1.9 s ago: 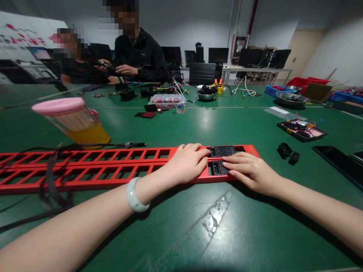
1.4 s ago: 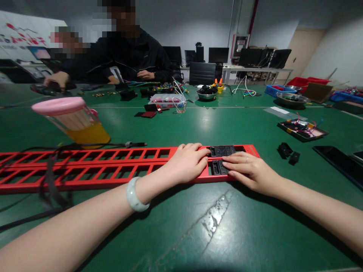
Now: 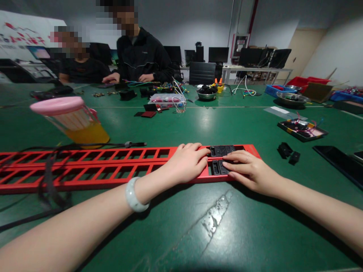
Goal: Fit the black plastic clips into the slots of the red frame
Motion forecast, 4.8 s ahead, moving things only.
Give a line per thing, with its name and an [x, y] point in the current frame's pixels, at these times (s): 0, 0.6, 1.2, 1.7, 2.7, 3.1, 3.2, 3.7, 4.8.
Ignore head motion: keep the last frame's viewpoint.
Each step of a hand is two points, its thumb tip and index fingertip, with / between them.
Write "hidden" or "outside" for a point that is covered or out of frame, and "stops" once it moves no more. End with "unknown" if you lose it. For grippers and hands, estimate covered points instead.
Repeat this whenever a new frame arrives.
black plastic clip: [294, 158] [294, 158] hidden hidden hidden hidden hidden [248, 147] [236, 165]
right hand: [233, 176]/[223, 167] [233, 175]/[222, 168] [268, 144]/[276, 143] [274, 149]/[273, 149] [260, 149]/[250, 137] [260, 149]/[252, 146] [262, 148]/[254, 144] [250, 155]/[245, 135] [241, 175]/[230, 154]

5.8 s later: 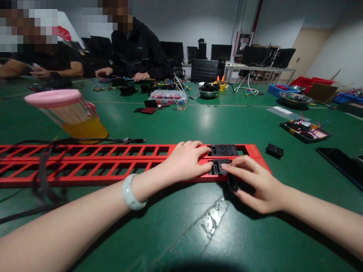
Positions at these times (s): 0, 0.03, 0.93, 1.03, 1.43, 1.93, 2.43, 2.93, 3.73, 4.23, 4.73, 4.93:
black plastic clip: [232, 181] [232, 181] [237, 162] [237, 161] [236, 163] [235, 165] [234, 166] [231, 167] stops
right hand: [239, 194]/[224, 169] [239, 193]/[224, 168] [240, 170]/[232, 154] [240, 169]/[232, 153] [238, 170]/[231, 154] [237, 175]/[229, 156] [238, 175]/[229, 158] [238, 178]/[228, 163] [238, 179]/[228, 166] [241, 182]/[231, 173] [246, 194]/[237, 194] [251, 164]/[242, 145]

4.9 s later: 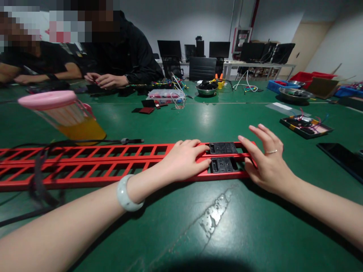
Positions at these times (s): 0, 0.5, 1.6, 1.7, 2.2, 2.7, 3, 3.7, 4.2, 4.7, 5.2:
black plastic clip: hidden hidden [245, 152] [242, 159] [241, 161] [240, 162] stops
right hand: [250, 161]/[239, 143] [266, 152]/[263, 147] [244, 162]/[237, 141] [243, 170]/[235, 144] [243, 174]/[234, 144] [242, 176]/[232, 150] [242, 176]/[232, 151] [242, 175]/[233, 150] [241, 175]/[232, 151] [240, 176]/[232, 148] [241, 177]/[233, 143]

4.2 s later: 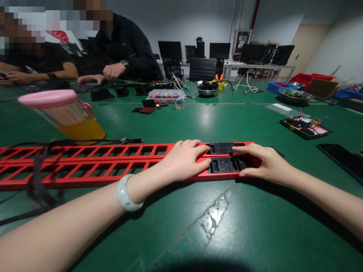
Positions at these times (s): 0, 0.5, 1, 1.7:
right hand: [241, 175]/[233, 151] [241, 176]/[233, 148] [242, 177]/[234, 143] [245, 174]/[235, 149]

